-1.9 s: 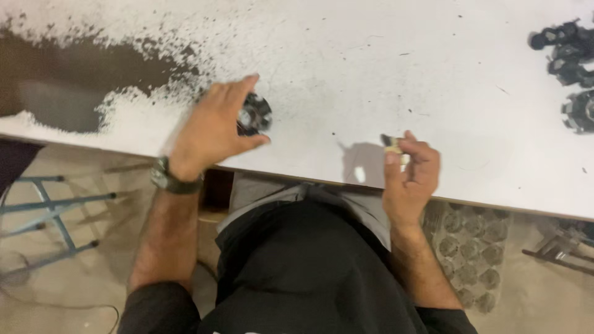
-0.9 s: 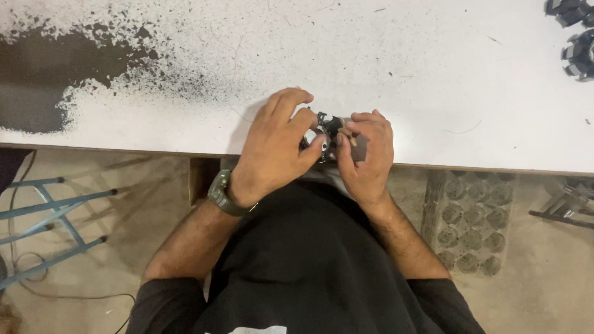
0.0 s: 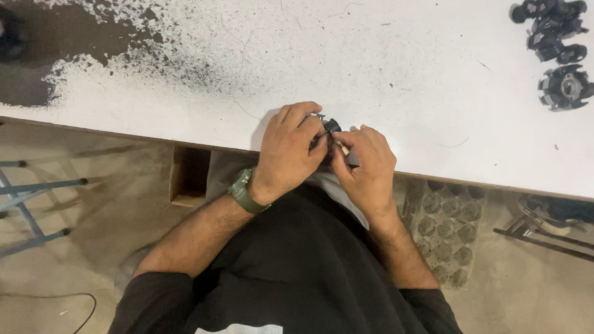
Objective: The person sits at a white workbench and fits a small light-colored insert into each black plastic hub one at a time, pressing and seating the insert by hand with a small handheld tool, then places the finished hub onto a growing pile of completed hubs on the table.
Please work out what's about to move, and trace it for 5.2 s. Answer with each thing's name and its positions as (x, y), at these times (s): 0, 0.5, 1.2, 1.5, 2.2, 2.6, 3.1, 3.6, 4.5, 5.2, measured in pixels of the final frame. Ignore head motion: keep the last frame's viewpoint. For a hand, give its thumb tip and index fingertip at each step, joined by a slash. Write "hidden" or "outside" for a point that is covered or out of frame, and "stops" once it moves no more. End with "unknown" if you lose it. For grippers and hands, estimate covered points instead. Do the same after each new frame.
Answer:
small blade tool with taped handle: (342, 147) (341, 149) (347, 145) (349, 144) (344, 148) (338, 149) (329, 144) (433, 123) (344, 133) (342, 140)
black toothed hub with metal center: (320, 139) (322, 138) (321, 139) (321, 139) (320, 146) (318, 146) (319, 144) (494, 71) (530, 53) (530, 53)
black toothed hub with metal center: (7, 33) (7, 33) (7, 33) (7, 33) (7, 33) (7, 33) (7, 33) (138, 72) (314, 123) (319, 124)
left hand: (323, 140)/(318, 135) (318, 138)/(315, 135) (316, 133)/(312, 122) (319, 134)/(317, 116) (316, 132)/(318, 125) (307, 142)/(309, 130) (307, 145)/(310, 131) unknown
right hand: (337, 147)/(339, 136) (337, 146)/(338, 137) (341, 142)/(346, 133) (342, 142)/(348, 133) (337, 147)/(342, 138) (330, 148)/(333, 141) (330, 147)/(327, 140) (431, 131)/(442, 123) (338, 131)/(343, 121) (335, 136)/(341, 127)

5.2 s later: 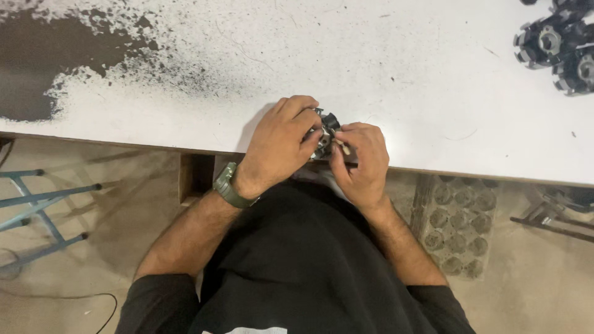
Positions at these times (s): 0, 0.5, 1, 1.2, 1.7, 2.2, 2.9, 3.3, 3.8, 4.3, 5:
small blade tool with taped handle: (343, 147) (341, 145) (341, 145) (339, 144) (343, 139) (344, 139) (332, 144) (333, 143) (369, 124) (391, 116) (341, 134)
black toothed hub with metal center: (316, 134) (316, 137) (315, 135) (316, 135) (313, 137) (317, 139) (317, 138) (321, 139) (354, 122) (501, 51) (501, 51)
black toothed hub with metal center: hidden (138, 39) (138, 39) (138, 39) (138, 39) (138, 39) (138, 39) (138, 39) (138, 39) (205, 75) (308, 133)
left hand: (320, 135)/(317, 124) (320, 141)/(317, 133) (315, 133)/(311, 128) (314, 134)/(309, 129) (308, 130)/(306, 110) (315, 131)/(315, 121) (307, 138)/(306, 121) (309, 138)/(306, 125) (288, 115)/(276, 96) (226, 106)/(184, 27) (322, 130)/(304, 119)
right hand: (336, 143)/(341, 134) (335, 143)/(337, 135) (335, 145)/(337, 134) (332, 142)/(333, 132) (337, 137)/(340, 128) (337, 135)/(341, 127) (327, 141)/(327, 134) (327, 138)/(327, 131) (366, 123)/(368, 114) (390, 121)/(397, 114) (336, 132)/(342, 123)

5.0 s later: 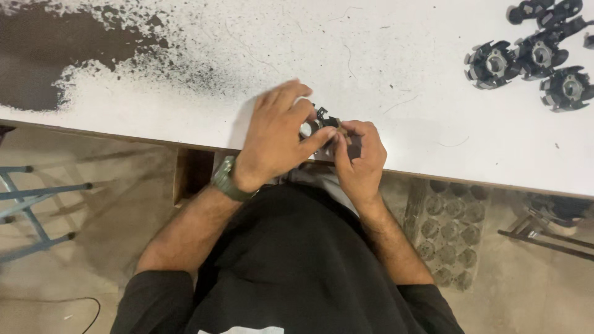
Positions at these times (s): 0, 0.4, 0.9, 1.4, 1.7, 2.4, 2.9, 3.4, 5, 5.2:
small blade tool with taped handle: (343, 135) (344, 134) (340, 146) (336, 146) (336, 142) (336, 143) (343, 137) (345, 138) (441, 114) (409, 121)
black toothed hub with metal center: (314, 130) (314, 130) (317, 135) (317, 134) (316, 133) (315, 133) (316, 136) (318, 136) (436, 96) (459, 90)
black toothed hub with metal center: hidden hidden (131, 32) (131, 32) (131, 32) (131, 32) (131, 32) (131, 32) hidden (158, 43)
left hand: (325, 130)/(308, 119) (304, 124)/(300, 110) (319, 140)/(313, 130) (314, 134)/(311, 129) (319, 137)/(313, 133) (310, 134)/(303, 135) (315, 130)/(319, 112) (309, 131)/(312, 123) unknown
right hand: (338, 133)/(344, 124) (341, 135)/(347, 125) (334, 144)/(339, 133) (331, 143)/(332, 133) (332, 141)/(333, 131) (331, 143)/(329, 134) (339, 136)/(342, 127) (339, 136)/(342, 126) (428, 119)/(438, 112) (408, 126)/(418, 116)

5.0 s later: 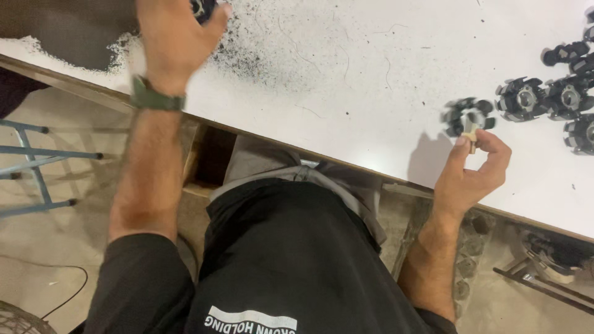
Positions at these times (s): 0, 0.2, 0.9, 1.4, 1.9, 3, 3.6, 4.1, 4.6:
small blade tool with taped handle: (470, 136) (437, 138) (376, 137) (375, 137) (371, 147) (369, 144) (375, 143) (371, 148) (366, 146)
black toothed hub with metal center: (468, 118) (512, 105) stops
black toothed hub with metal center: hidden (211, 26) (351, 130) (350, 131) (354, 132) (352, 131) (351, 132) stops
right hand: (457, 139)/(467, 134) (436, 142)/(447, 135) (370, 138)/(379, 128) (368, 139)/(375, 127) (365, 143)/(370, 132) (364, 142)/(364, 130) (368, 140)/(374, 130) (365, 144)/(370, 133) (359, 141)/(362, 132)

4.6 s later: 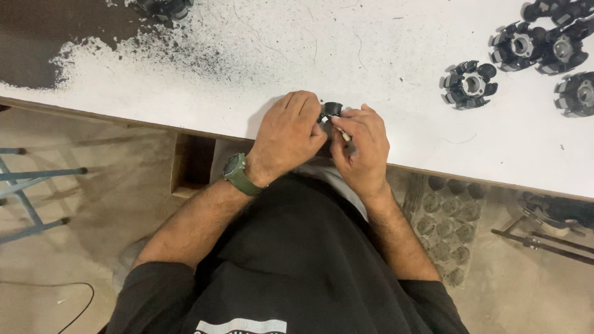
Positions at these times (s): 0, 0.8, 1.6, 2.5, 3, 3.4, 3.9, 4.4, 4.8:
small blade tool with taped handle: (343, 133) (472, 105) (344, 126) (341, 137) (339, 137) (338, 138) (343, 135) (337, 138) (343, 131)
black toothed hub with metal center: (324, 126) (451, 108) (456, 112) stops
black toothed hub with metal center: (165, 6) outside (315, 127) (317, 125) (317, 125) (317, 126) (320, 127) (316, 128) (313, 126)
left hand: (314, 124)/(316, 106) outside (328, 130)/(314, 115) (317, 126)/(316, 117) (312, 126)/(312, 121) (314, 125)/(316, 116) (319, 124)/(313, 126) (315, 123)/(307, 121) (308, 115)/(310, 107)
right hand: (336, 128)/(336, 119) (469, 110)/(478, 100) (337, 127)/(339, 112) (336, 134)/(338, 124) (333, 133)/(334, 121) (331, 135)/(333, 124) (336, 133)/(337, 122) (333, 135)/(330, 125) (337, 129)/(339, 120)

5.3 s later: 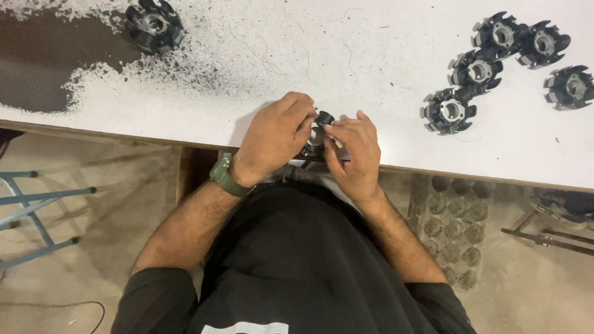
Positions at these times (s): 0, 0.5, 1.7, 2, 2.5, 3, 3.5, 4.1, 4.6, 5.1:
small blade tool with taped handle: (335, 140) (333, 141) (372, 69) (305, 12) (354, 117) (332, 128) (333, 131) (326, 143) stops
black toothed hub with metal center: (314, 135) (314, 135) (473, 68) stops
black toothed hub with metal center: (154, 26) (154, 26) (171, 23) (195, 38) (273, 106) (308, 128) (307, 131) (304, 132) (304, 129) (300, 128)
left hand: (311, 121)/(313, 113) (304, 132)/(304, 115) (208, 62)/outside (218, 76)/outside (305, 130)/(276, 76) (316, 128)/(303, 124) (309, 132)/(305, 120) (303, 129)/(302, 122) stops
right hand: (328, 138)/(328, 129) (326, 139)/(325, 129) (372, 75)/(376, 63) (299, 2)/outside (347, 122)/(354, 112) (325, 126)/(330, 116) (327, 133)/(334, 120) (320, 141)/(322, 127) stops

